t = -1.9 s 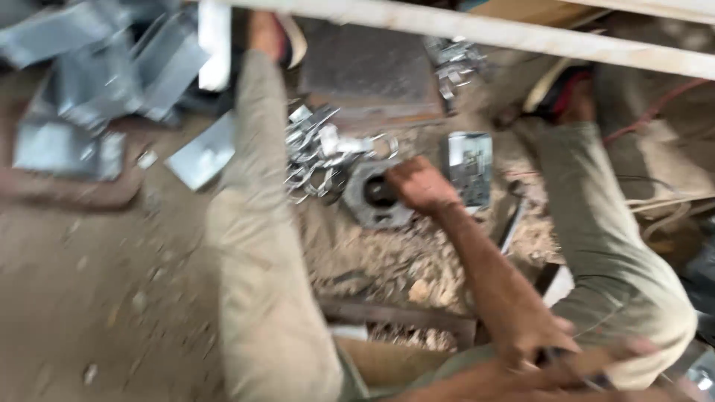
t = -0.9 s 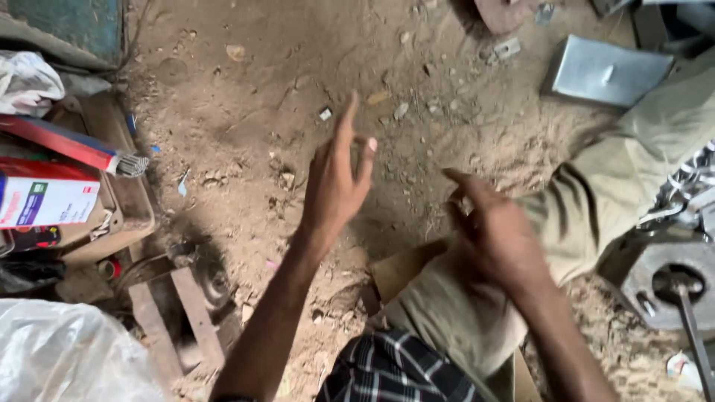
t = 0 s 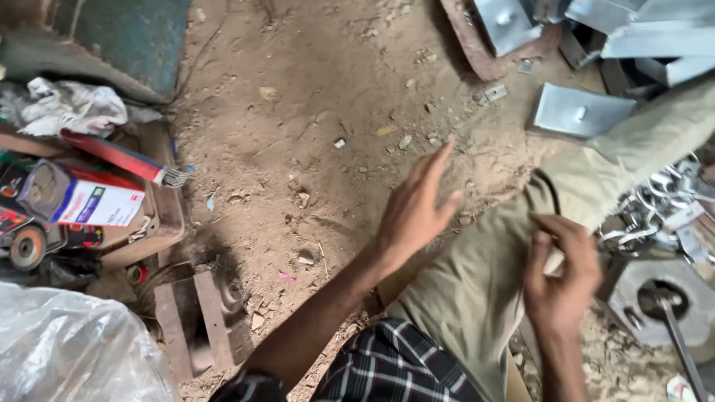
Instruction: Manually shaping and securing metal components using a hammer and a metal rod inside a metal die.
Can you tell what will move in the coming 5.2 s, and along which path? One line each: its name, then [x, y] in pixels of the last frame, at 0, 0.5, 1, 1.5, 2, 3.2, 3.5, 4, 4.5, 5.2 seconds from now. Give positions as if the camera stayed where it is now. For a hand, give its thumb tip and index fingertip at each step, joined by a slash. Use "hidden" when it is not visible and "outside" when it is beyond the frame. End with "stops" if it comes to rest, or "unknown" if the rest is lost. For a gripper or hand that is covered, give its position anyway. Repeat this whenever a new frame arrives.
low metal-framed stool: [541, 358] [541, 358] [541, 358] [541, 358] [541, 358] [557, 380] [552, 391] [549, 394] [561, 393] outside
left hand: [458, 191]/[447, 143] [676, 359]/outside [689, 386]/[709, 369] outside outside [576, 355]/[560, 339] [572, 361]/[552, 341] [561, 362]/[552, 347] [669, 344]/[657, 327] [580, 360]/[567, 344]
right hand: [543, 232]/[540, 219] outside outside outside outside [585, 374]/[576, 380] [580, 384]/[569, 399] [588, 393]/outside [586, 391]/outside [608, 400]/outside

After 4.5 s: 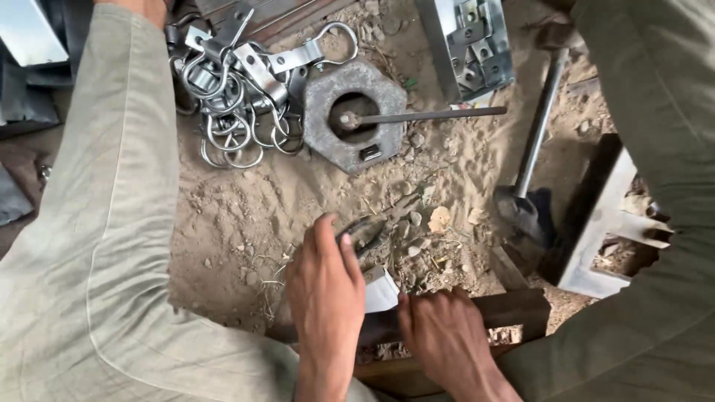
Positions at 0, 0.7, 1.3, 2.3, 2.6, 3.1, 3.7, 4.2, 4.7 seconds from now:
metal rod with rounded head: [422, 116] [422, 116] [422, 116] [422, 116] [422, 116] [401, 139] [415, 182] stops
low metal-framed stool: [402, 323] [410, 344] [407, 332] [414, 335] stops
left hand: [343, 232]/[330, 220] [364, 305]/[348, 304] [350, 285]/[346, 258] [390, 96]/[413, 55] [361, 121]/[384, 85] outside outside/[518, 352] [346, 234]/[311, 192] [351, 228]/[331, 193]
right hand: [401, 304]/[418, 323] [401, 327]/[422, 357] [383, 313]/[396, 316] [483, 291]/[498, 246] [492, 241]/[499, 209] [432, 157]/[430, 144] [442, 114]/[447, 103] [442, 8]/outside outside

